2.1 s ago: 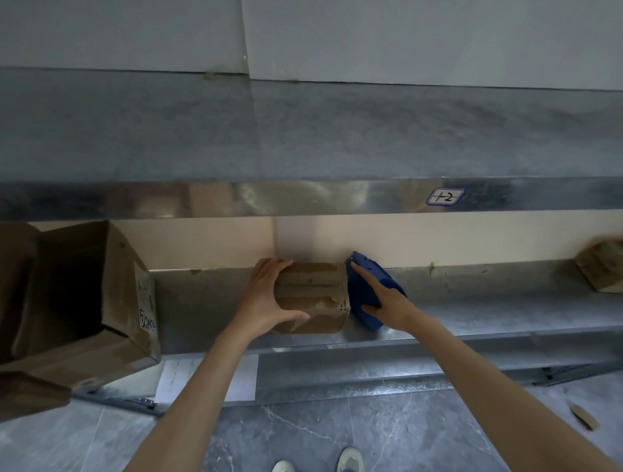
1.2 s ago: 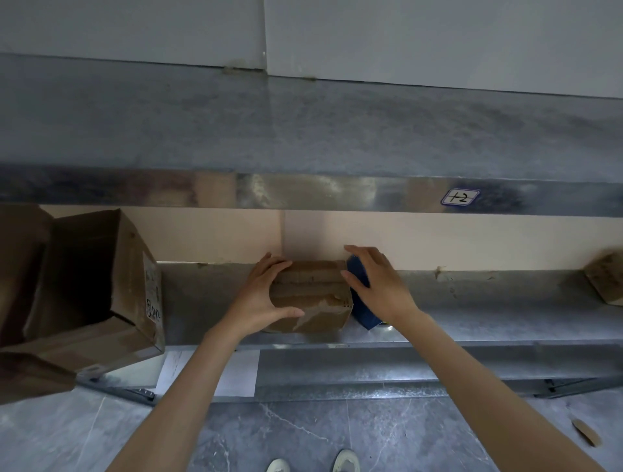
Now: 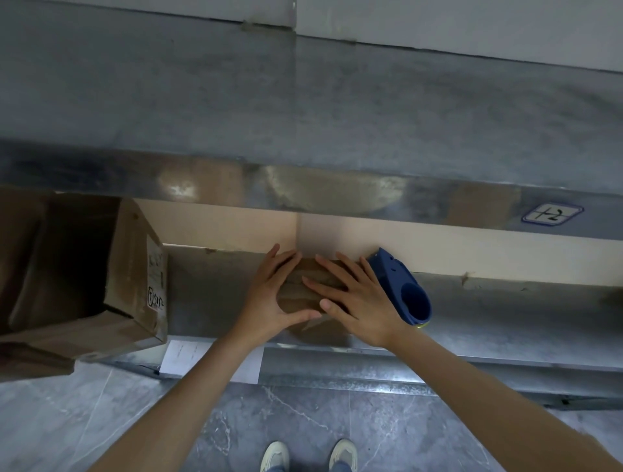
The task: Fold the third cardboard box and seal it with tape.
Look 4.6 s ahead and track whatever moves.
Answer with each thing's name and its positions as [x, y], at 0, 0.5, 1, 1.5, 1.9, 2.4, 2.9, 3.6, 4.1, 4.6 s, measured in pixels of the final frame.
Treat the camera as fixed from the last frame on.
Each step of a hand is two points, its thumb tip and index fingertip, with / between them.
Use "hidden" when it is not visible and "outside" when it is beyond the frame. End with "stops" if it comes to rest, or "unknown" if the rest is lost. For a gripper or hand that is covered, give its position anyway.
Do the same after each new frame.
left hand: [320, 309]/[299, 254] [320, 309]/[293, 246] [320, 310]/[296, 252] [315, 316]/[297, 256] [312, 311]/[298, 248] [308, 311]/[299, 257] [305, 275]/[292, 245] [293, 273]/[280, 251] [295, 271]/[282, 248] [286, 303]/[263, 266]
right hand: [321, 297]/[305, 274] [333, 276]/[332, 250] [340, 271]/[338, 250] [315, 312]/[325, 261] [314, 313]/[312, 264] [317, 313]/[301, 283] [320, 271]/[328, 243] [325, 272]/[348, 241] [332, 269]/[343, 261] [340, 276]/[342, 271]

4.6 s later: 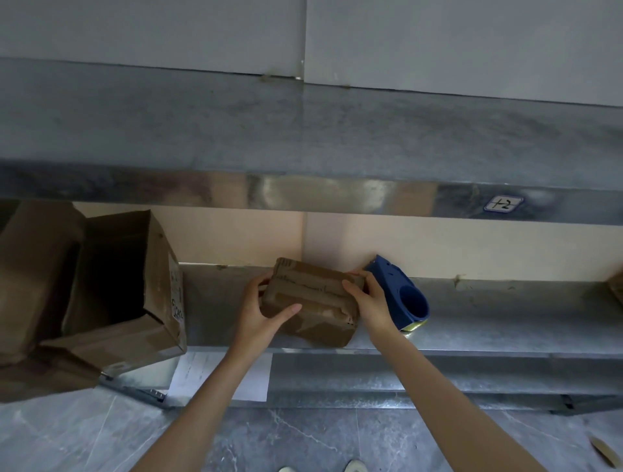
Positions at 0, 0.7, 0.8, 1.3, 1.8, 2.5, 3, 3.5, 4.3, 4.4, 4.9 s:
blue tape dispenser: [398, 294] [385, 295] [386, 294] [393, 294] [393, 294] [398, 293] [386, 325] [390, 341] [412, 338] [418, 341] [413, 342]
left hand: [298, 306]/[275, 274] [291, 295]/[277, 268] [294, 297]/[276, 268] [338, 314]/[311, 285] [337, 331]/[319, 298] [330, 319]/[316, 294] [314, 310]/[322, 291] [321, 326]/[337, 311] [291, 332]/[298, 329] [302, 338]/[308, 334] [308, 342]/[311, 318]
right hand: [344, 280]/[346, 276] [383, 289]/[385, 271] [381, 292]/[387, 269] [380, 300]/[382, 270] [385, 296]/[384, 261] [392, 283]/[382, 258] [377, 333]/[357, 299] [383, 353]/[357, 319] [401, 351]/[373, 319] [408, 350]/[381, 320] [400, 351]/[373, 319]

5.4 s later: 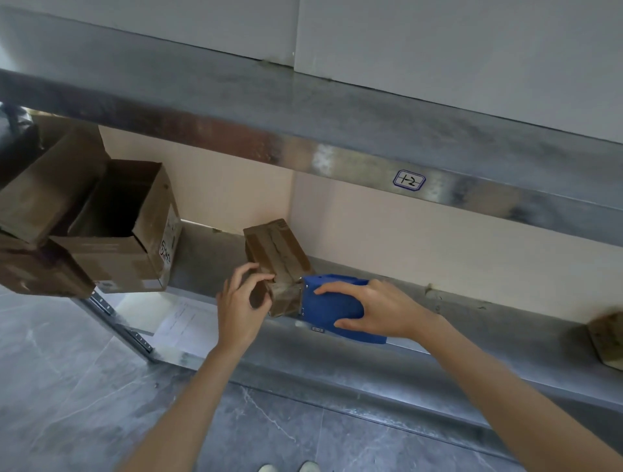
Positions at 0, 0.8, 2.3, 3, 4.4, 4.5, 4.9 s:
blue tape dispenser: [343, 307] [341, 302] [360, 297] [345, 290] [337, 279] [349, 276] [349, 276]
left hand: [268, 297]/[273, 279] [287, 306]/[275, 271] [263, 304]/[263, 272] [263, 306]/[264, 272] [273, 302]/[264, 269] [273, 297]/[264, 269] [270, 292]/[265, 270]
right hand: [334, 315]/[317, 284] [334, 312]/[316, 278] [359, 303]/[334, 279] [333, 300]/[312, 273] [309, 277]/[310, 243] [290, 291]/[287, 251] [281, 290]/[282, 262]

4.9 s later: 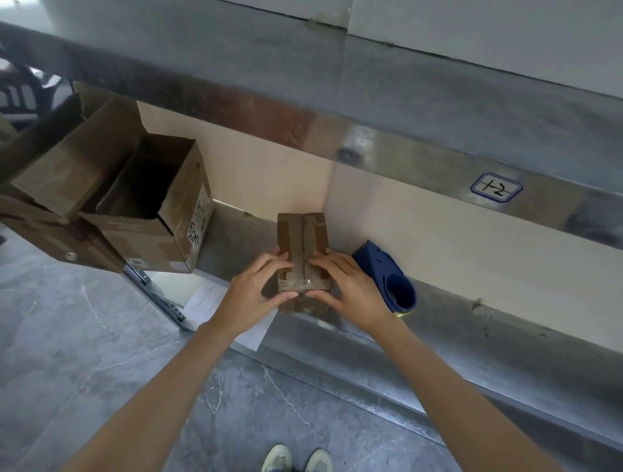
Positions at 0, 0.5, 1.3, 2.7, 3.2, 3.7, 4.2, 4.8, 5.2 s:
small taped cardboard box: [304, 261] [304, 261] [304, 261] [283, 261] [272, 255] [278, 260] [292, 257] [297, 256] [298, 258]
blue tape dispenser: [386, 279] [386, 279] [386, 279] [386, 279] [386, 279] [386, 279] [386, 279] [371, 283] [376, 282]
left hand: [296, 292]/[292, 266] [284, 277]/[292, 264] [278, 280]/[293, 264] [255, 283]/[248, 249] [253, 282]/[237, 235] [249, 264]/[241, 228] [270, 254]/[265, 223] [288, 264]/[282, 238] [283, 270]/[271, 241]
right hand: [308, 290]/[312, 258] [319, 266]/[313, 254] [331, 275]/[318, 263] [285, 298]/[283, 259] [275, 278]/[283, 230] [306, 286]/[316, 252] [299, 288]/[321, 256] [361, 267]/[370, 242] [366, 282]/[375, 247]

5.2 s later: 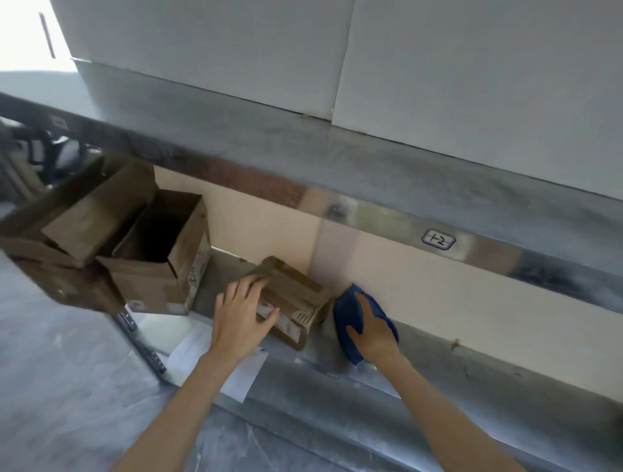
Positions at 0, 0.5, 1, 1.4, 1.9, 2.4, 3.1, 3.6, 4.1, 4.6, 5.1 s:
blue tape dispenser: [361, 324] [363, 321] [367, 324] [366, 315] [346, 298] [342, 315] [324, 329] [324, 334] [326, 334] [364, 337] [371, 344]
left hand: [276, 311]/[266, 284] [274, 314]/[257, 285] [250, 301]/[235, 273] [253, 295]/[241, 269] [268, 309]/[266, 284] [297, 340]/[283, 307] [270, 307]/[278, 285] [278, 315]/[295, 309] [278, 311]/[288, 308] [262, 316]/[254, 313] [268, 328]/[262, 330]
right hand: [351, 323]/[359, 290] [355, 321]/[362, 288] [362, 326]/[363, 291] [359, 320]/[354, 291] [334, 303]/[338, 272] [329, 323]/[328, 290] [313, 339]/[304, 307] [312, 354]/[295, 321] [321, 356]/[306, 317] [357, 353]/[343, 316] [360, 357]/[348, 322]

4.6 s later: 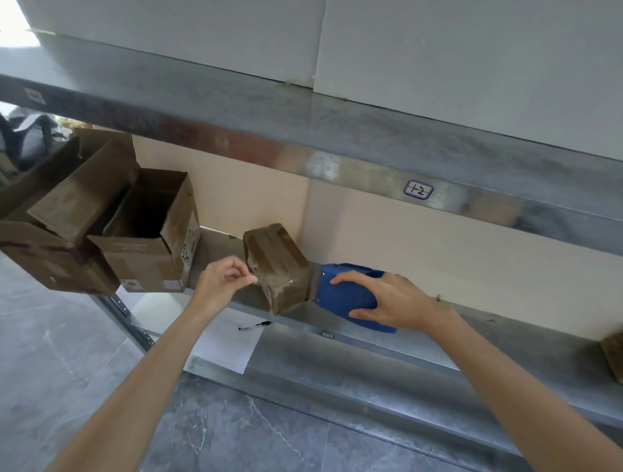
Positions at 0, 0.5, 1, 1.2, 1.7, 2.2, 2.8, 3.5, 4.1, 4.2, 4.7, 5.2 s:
blue tape dispenser: [354, 295] [360, 303] [362, 299] [361, 302] [360, 301] [359, 296] [355, 295] [351, 292] [356, 285] [357, 285] [337, 295] [352, 296]
left hand: [258, 282]/[250, 280] [265, 294]/[259, 295] [267, 290]/[263, 289] [267, 291]/[262, 288] [267, 291]/[272, 275] [272, 290]/[273, 280] [270, 293]/[271, 281] [271, 294]/[271, 280] [288, 303]/[276, 275] [295, 302]/[276, 275] [256, 296]/[258, 267] [255, 296]/[259, 267]
right hand: [349, 307]/[335, 275] [352, 312]/[339, 281] [353, 306]/[341, 276] [352, 310]/[339, 280] [350, 308]/[339, 279] [350, 304]/[338, 275] [347, 303]/[335, 273] [347, 305]/[332, 274] [347, 298]/[332, 265] [348, 296]/[332, 263] [327, 305]/[306, 277] [346, 304]/[326, 280]

